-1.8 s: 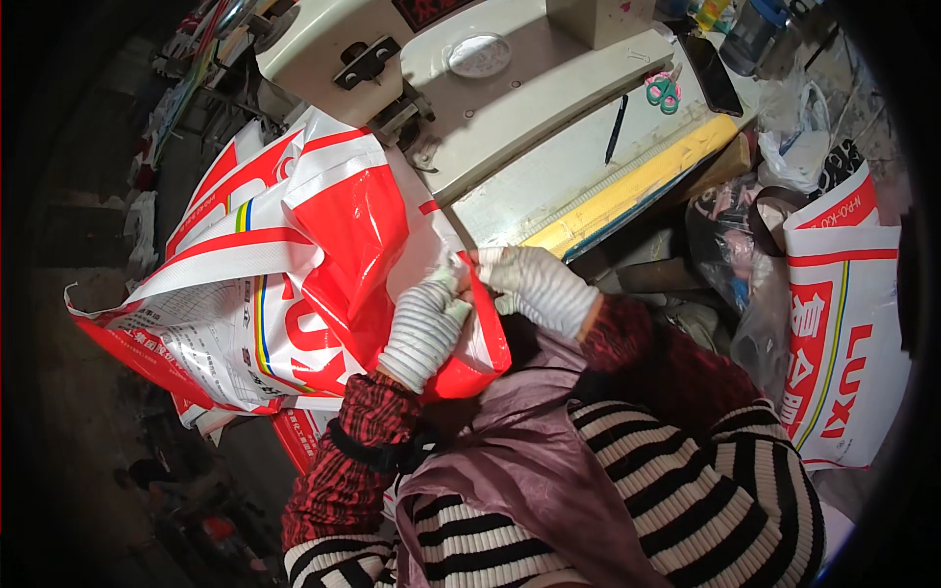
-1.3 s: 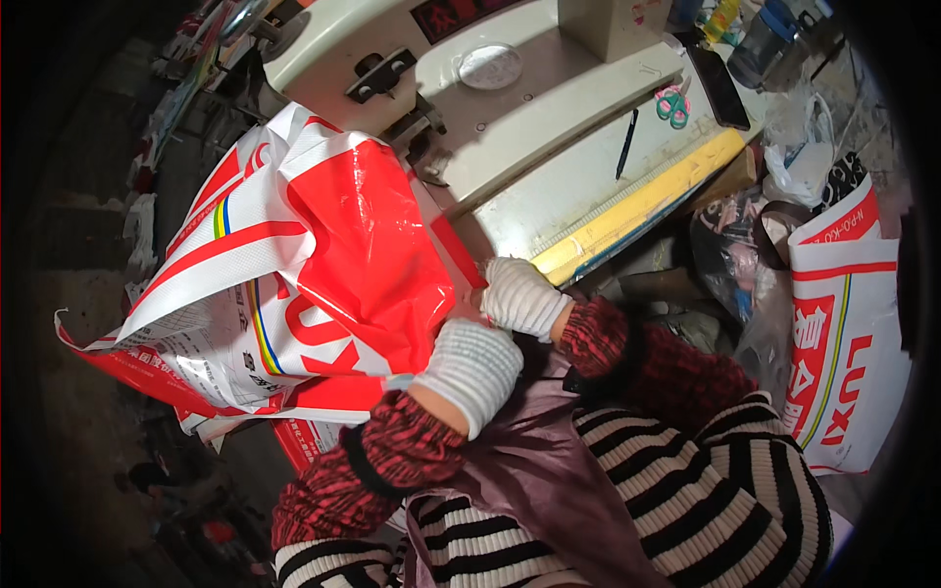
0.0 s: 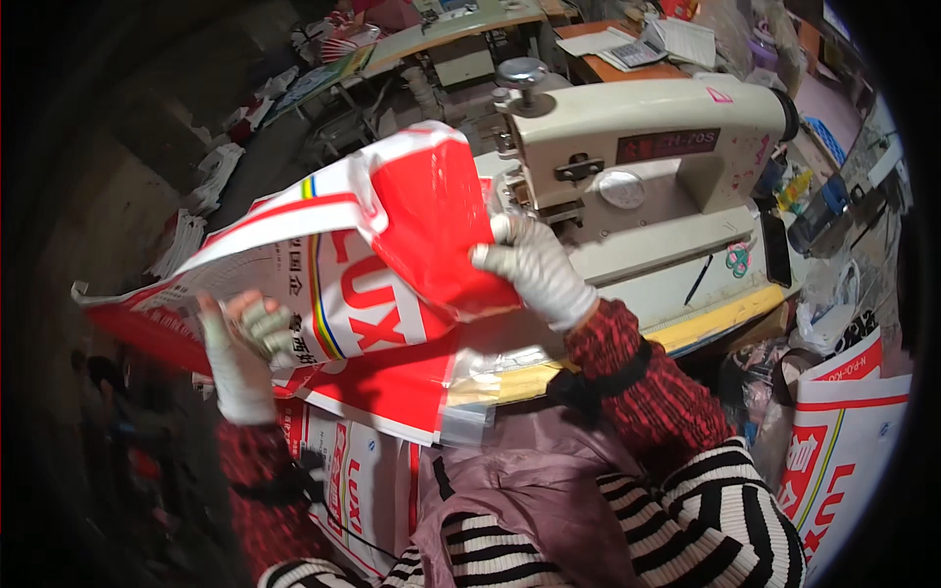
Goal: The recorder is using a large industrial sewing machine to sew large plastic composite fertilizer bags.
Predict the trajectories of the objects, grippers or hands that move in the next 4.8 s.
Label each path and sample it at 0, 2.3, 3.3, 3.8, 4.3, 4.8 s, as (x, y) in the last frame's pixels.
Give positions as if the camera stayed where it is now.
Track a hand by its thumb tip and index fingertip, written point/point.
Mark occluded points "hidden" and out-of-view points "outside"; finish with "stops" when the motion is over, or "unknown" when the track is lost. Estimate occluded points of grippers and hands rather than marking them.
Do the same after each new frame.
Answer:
red and white LUXI fertilizer bag: (331, 265) (299, 449) (324, 457) stops
red and white LUXI fertilizer bag: (390, 382) (390, 382) (390, 382) (390, 382) (352, 285) (326, 305)
left hand: (203, 295)/(249, 301) (386, 580)/(380, 581) (323, 461)/(322, 461) (450, 315)/(443, 316) (336, 405)/(326, 395) (246, 397)/(252, 396)
right hand: (482, 253)/(467, 233) (434, 404)/(445, 407) (452, 426)/(449, 423) (503, 389)/(501, 388) (412, 367)/(414, 368) (469, 222)/(474, 185)

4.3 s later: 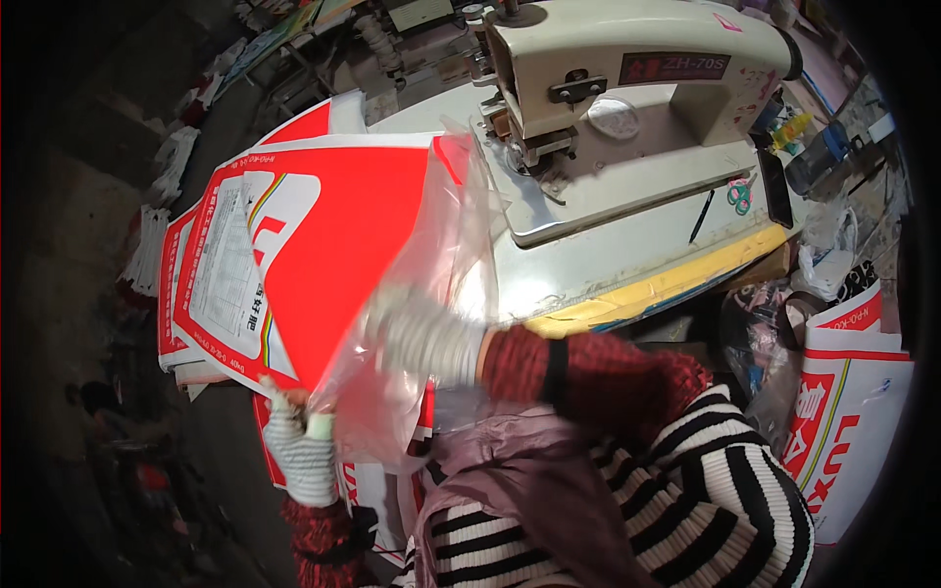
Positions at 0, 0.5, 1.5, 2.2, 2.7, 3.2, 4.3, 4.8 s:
red and white LUXI fertilizer bag: (309, 257) (303, 278) (273, 289) (263, 349) (275, 348) (333, 234) (366, 180) (362, 257)
left hand: (317, 396)/(304, 386) (221, 404)/(226, 402) (304, 438)/(289, 421) (221, 533)/(217, 522) (178, 521)/(207, 513) (380, 99)/(408, 89) (477, 204)/(467, 208) (503, 394)/(497, 367)
right hand: (394, 339)/(397, 338) (441, 163)/(443, 120) (343, 203)/(331, 194) (501, 320)/(477, 311) (519, 342)/(495, 331) (579, 404)/(548, 392) (549, 266)/(549, 268) (541, 268)/(537, 238)

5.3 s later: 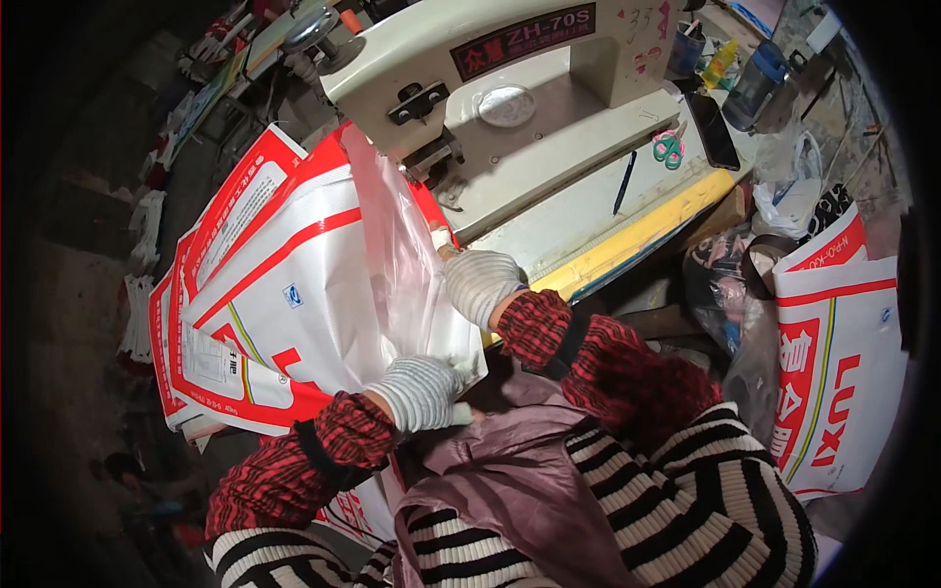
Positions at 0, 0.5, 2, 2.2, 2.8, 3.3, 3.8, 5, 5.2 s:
red and white LUXI fertilizer bag: (301, 287) (298, 274) (285, 267) (278, 246) (265, 182) (290, 281) (288, 299) (293, 277) (287, 280)
left hand: (463, 402)/(453, 381) (428, 401)/(431, 391) (467, 395)/(464, 390) (439, 360)/(441, 341) (369, 289)/(387, 257) (428, 297)/(439, 303) (435, 343)/(405, 310) (515, 354)/(485, 341) (504, 371)/(495, 359)
right hand: (456, 266)/(453, 249) (443, 272)/(452, 266) (454, 279)/(453, 246) (454, 241)/(452, 209) (464, 274)/(456, 240) (459, 272)/(458, 235) (469, 357)/(459, 345) (473, 314)/(473, 305) (467, 316)/(481, 310)

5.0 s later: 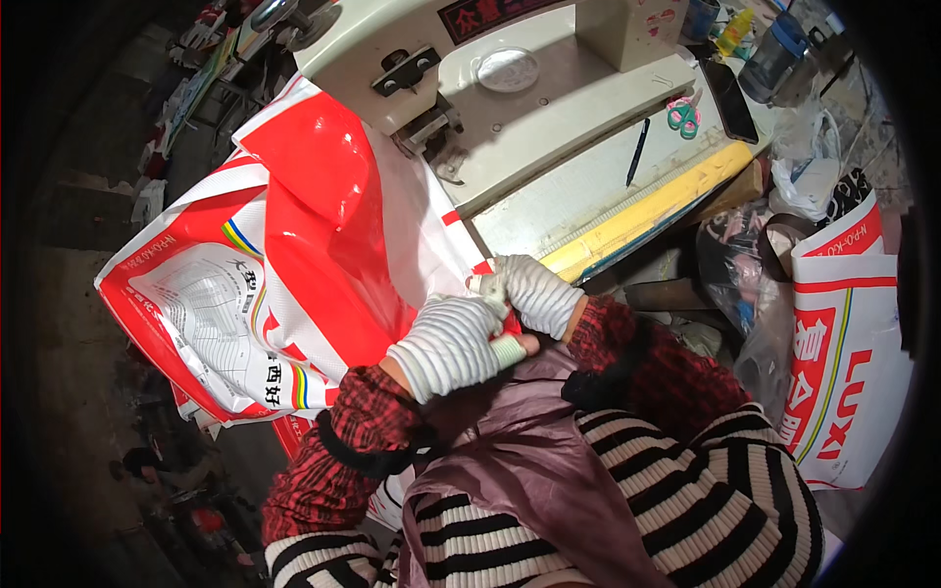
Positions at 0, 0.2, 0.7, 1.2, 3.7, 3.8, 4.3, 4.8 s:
red and white LUXI fertilizer bag: (279, 272) (267, 275) (253, 246) (196, 247) (340, 480) (335, 475) (268, 477) (268, 477)
left hand: (518, 343)/(486, 328) (507, 362)/(497, 348) (477, 279)/(463, 275) (406, 196)/(401, 189) (473, 543)/(470, 543) (463, 539)/(458, 539) (339, 335)/(313, 323) (360, 274)/(365, 278)
right hand: (473, 296)/(473, 286) (468, 298)/(482, 289) (445, 238)/(466, 246) (429, 209)/(436, 221) (407, 381)/(411, 369) (408, 376)/(409, 364) (454, 390)/(460, 377) (400, 272)/(403, 260)

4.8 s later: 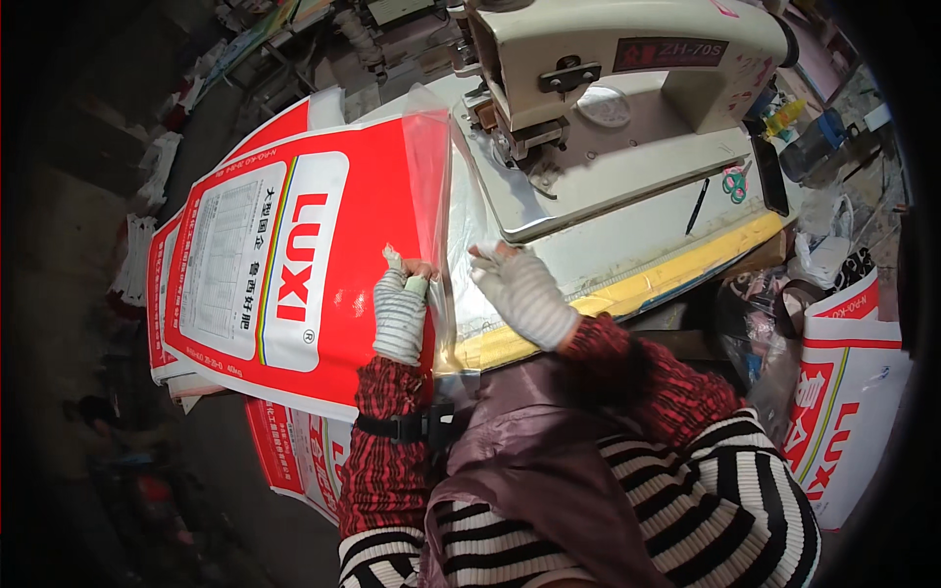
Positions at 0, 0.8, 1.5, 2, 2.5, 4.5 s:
red and white LUXI fertilizer bag: (301, 257) (290, 266) (306, 293) (296, 298) (293, 319) (336, 254)
left hand: (425, 267)/(431, 271) (307, 320)/(310, 336) (220, 464)/(217, 452) (306, 523)/(294, 512) (305, 448)/(303, 452) (466, 125)/(452, 126)
right hand: (476, 271)/(475, 261) (422, 340)/(429, 331) (455, 199)/(445, 185) (371, 162)/(364, 158) (444, 334)/(435, 335) (602, 394)/(587, 366)

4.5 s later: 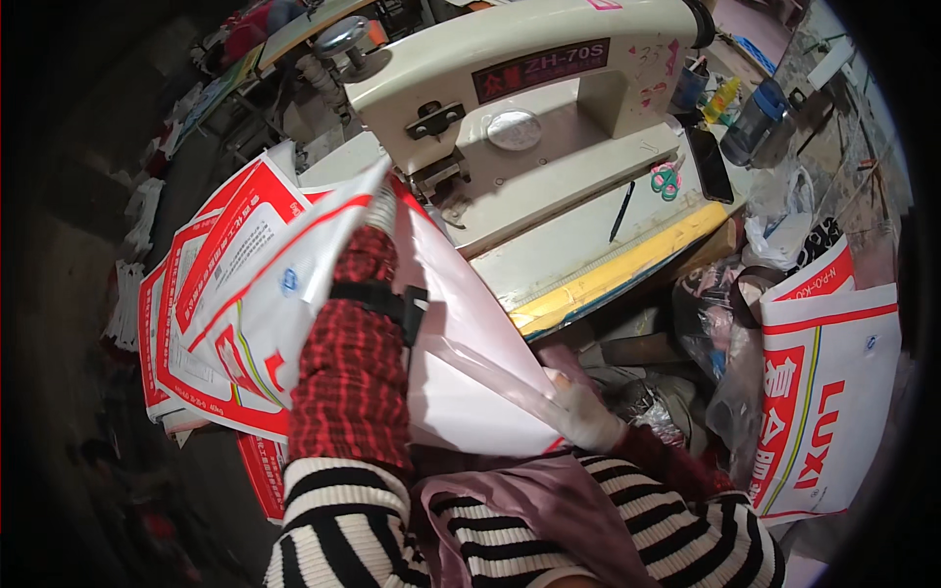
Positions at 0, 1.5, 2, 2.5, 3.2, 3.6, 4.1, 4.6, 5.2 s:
red and white LUXI fertilizer bag: (294, 294) (280, 300) (301, 285) (309, 289) (285, 249) (288, 270) (282, 271) (279, 293) (278, 290)
left hand: (394, 162)/(383, 164) (374, 393)/(369, 381) (433, 438)/(432, 429) (489, 426)/(485, 418) (438, 396)/(442, 377) (493, 401)/(496, 386) (482, 399)/(478, 392) (405, 296)/(395, 283) (442, 310)/(435, 281)
right hand: (536, 409)/(516, 383) (445, 298)/(443, 262) (442, 301)/(443, 299) (448, 305)/(450, 295) (443, 266)/(452, 260) (449, 311)/(441, 288) (439, 269)/(437, 254) (452, 359)/(445, 347) (471, 359)/(461, 342)

